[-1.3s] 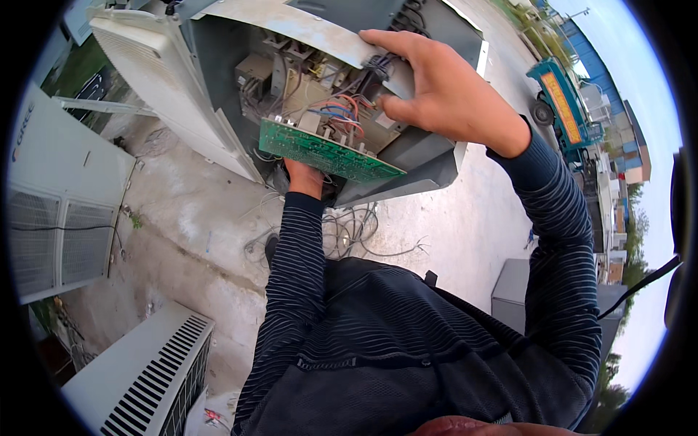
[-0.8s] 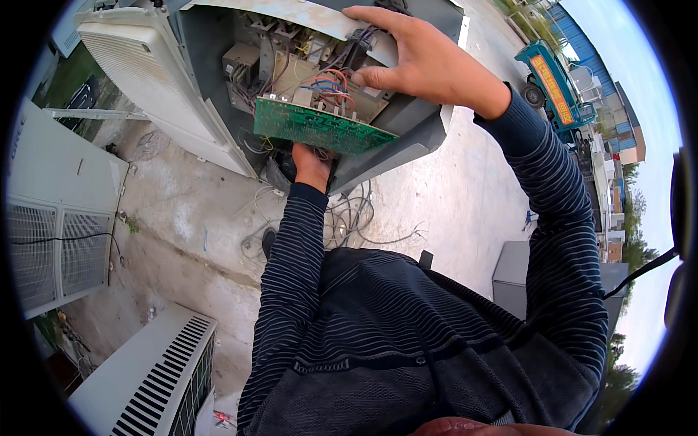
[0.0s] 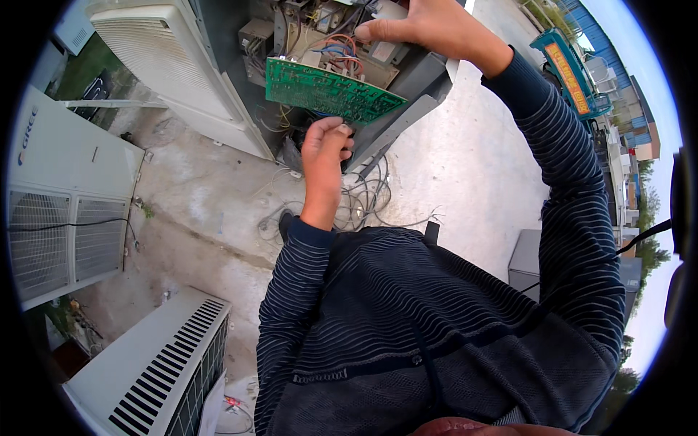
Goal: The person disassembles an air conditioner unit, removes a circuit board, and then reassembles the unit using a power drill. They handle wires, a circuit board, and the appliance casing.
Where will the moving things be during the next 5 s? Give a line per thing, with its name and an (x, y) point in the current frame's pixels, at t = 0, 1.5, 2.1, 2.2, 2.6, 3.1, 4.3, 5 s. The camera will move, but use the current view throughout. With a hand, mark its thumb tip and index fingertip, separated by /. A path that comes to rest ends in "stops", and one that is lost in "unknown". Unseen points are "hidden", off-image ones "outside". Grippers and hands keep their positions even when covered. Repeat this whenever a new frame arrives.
green and beige circuit board with wires: (332, 93) (302, 97) (338, 127) (342, 118) (332, 108) (336, 95) (323, 64) (327, 61)
left hand: (340, 126)/(337, 121) (282, 102)/(281, 98) (306, 154)/(307, 143) (306, 155)/(313, 140) (266, 105)/(269, 67) (267, 79)/(274, 71) (295, 56)/(280, 51) (295, 53)/(280, 47)
right hand: (364, 29)/outside outside (335, 161)/(334, 127) (347, 151)/(336, 127) (381, 147)/(347, 132) (378, 145)/(346, 123) (348, 106)/(355, 115) (341, 101)/(356, 98)

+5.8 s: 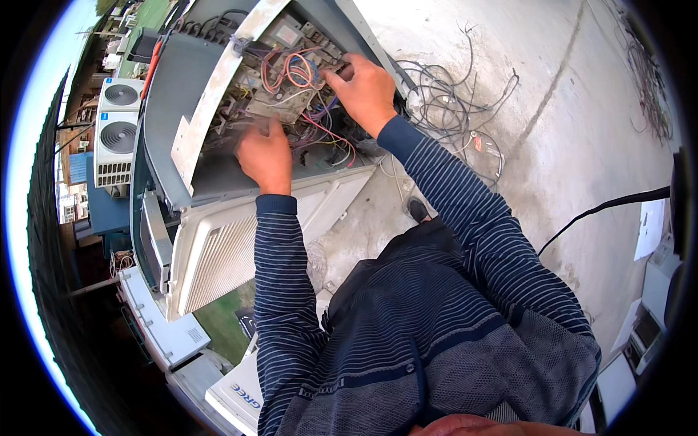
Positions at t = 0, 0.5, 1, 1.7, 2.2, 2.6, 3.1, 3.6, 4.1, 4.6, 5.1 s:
left hand: (276, 117)/(270, 129) (252, 130)/(243, 122) (238, 26)/(244, 40) (216, 40)/(204, 24) (223, 48)/(220, 34) (218, 52)/(211, 34) (232, 47)/(228, 29) (254, 81)/(207, 51) (253, 89)/(210, 53) (251, 91)/(216, 53) (249, 92)/(217, 55)
right hand: (326, 74)/(344, 68) (323, 79)/(334, 48) (323, 80)/(332, 49) (321, 74)/(327, 55) (297, 89)/(324, 57) (300, 74)/(316, 56) (303, 76)/(318, 60) (284, 78)/(306, 61) (290, 78)/(313, 68) stops

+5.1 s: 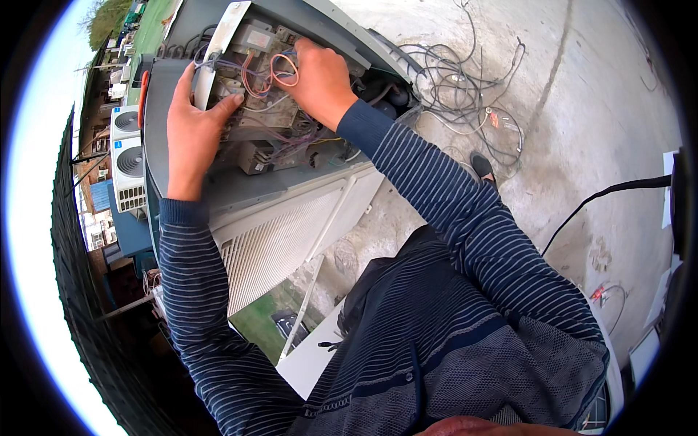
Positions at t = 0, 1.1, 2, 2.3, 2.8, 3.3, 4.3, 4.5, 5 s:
left hand: (238, 98)/(200, 67) (239, 94)/(205, 64) (242, 101)/(188, 64) (221, 113)/(169, 93) (394, 258)/(373, 243) (627, 197)/(585, 95) unknown
right hand: (277, 75)/(300, 60) (285, 81)/(304, 63) (287, 81)/(294, 65) (303, 89)/(309, 58) (488, 173)/(489, 162) (481, 155)/(482, 145) (487, 207)/(478, 201) (474, 207)/(467, 201) (478, 168)/(470, 160)

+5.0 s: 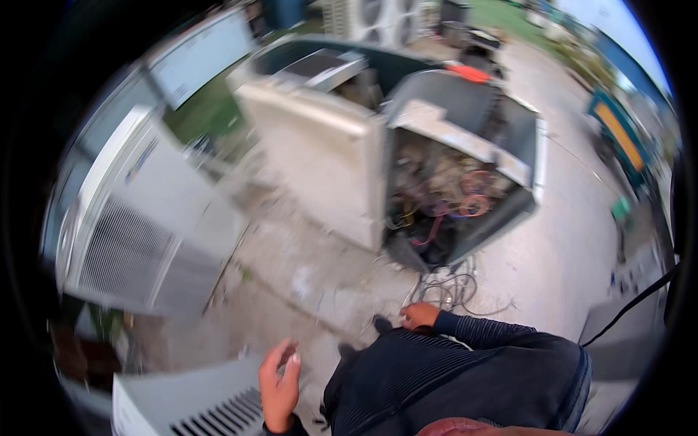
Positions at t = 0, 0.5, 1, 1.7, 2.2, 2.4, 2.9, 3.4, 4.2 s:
teal cordless drill: hidden outside outside outside (200, 424) (274, 383) (374, 326) (416, 302) (379, 291)
small metal screw: hidden hidden hidden hidden hidden hidden hidden (389, 205) (383, 181)
left hand: (303, 360)/(295, 342) (351, 416)/(330, 401) outside unknown
right hand: (401, 325)/(404, 318) (366, 345)/(362, 337) (354, 378)/(349, 370) outside outside/(175, 425) (290, 409)/(269, 389) (362, 348)/(362, 340) (394, 312)/(396, 305) (353, 284)/(356, 274)

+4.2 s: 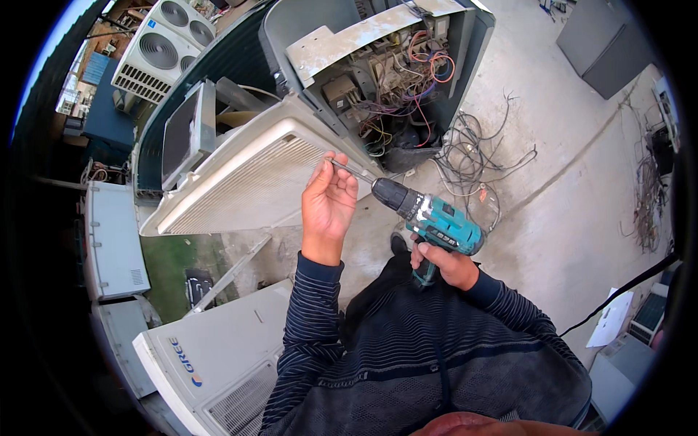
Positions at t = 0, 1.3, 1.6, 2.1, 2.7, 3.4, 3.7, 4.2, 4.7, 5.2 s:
teal cordless drill: (436, 221) (400, 245) (388, 240) (371, 221) (363, 212) (366, 209) (366, 207) (372, 205) (387, 200) (370, 214)
small metal screw: (328, 159) (339, 139) (339, 145) (332, 125) (324, 117) (321, 113) (321, 113) hidden hidden hidden
left hand: (322, 166)/(327, 155) (295, 103)/(297, 83) (319, 53)/(315, 13) (323, 56)/(333, 21) (321, 60)/(335, 26) (326, 63)/(334, 27) (326, 64)/(335, 27) (325, 60)/(333, 27) (331, 63)/(337, 27) (331, 65)/(338, 30)
right hand: (423, 249)/(412, 239) (387, 261)/(389, 255) (374, 256)/(376, 247) (356, 236)/(359, 229) (348, 232)/(353, 221) (351, 229)/(355, 218) (351, 229)/(356, 217) (354, 233)/(357, 224) (363, 232)/(372, 219) (356, 230)/(365, 217)

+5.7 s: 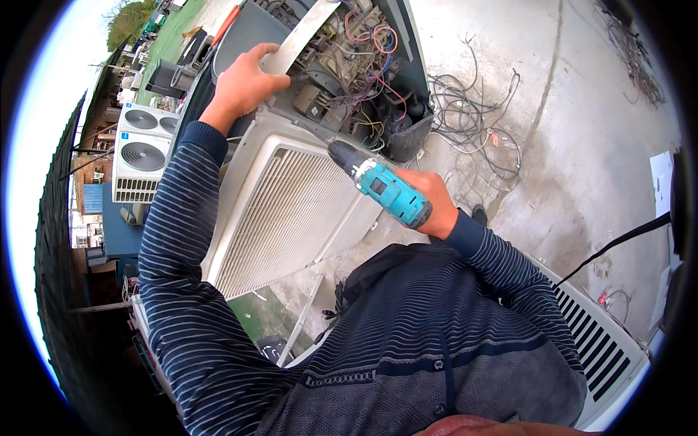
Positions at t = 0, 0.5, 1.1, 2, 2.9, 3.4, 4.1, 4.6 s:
teal cordless drill: (382, 187) (437, 202) (456, 245) (483, 264) (473, 239) (477, 240) (492, 237) (477, 235)
left hand: (282, 79)/(274, 49) (285, 74)/(266, 41) (555, 118)/(527, 123) unknown
right hand: (392, 202)/(390, 183) (452, 219)/(448, 203) (473, 231)/(463, 225) (493, 250)/(485, 247) (489, 222)/(468, 226) (492, 224)/(472, 226) (512, 231)/(502, 230) (487, 256)/(479, 251)

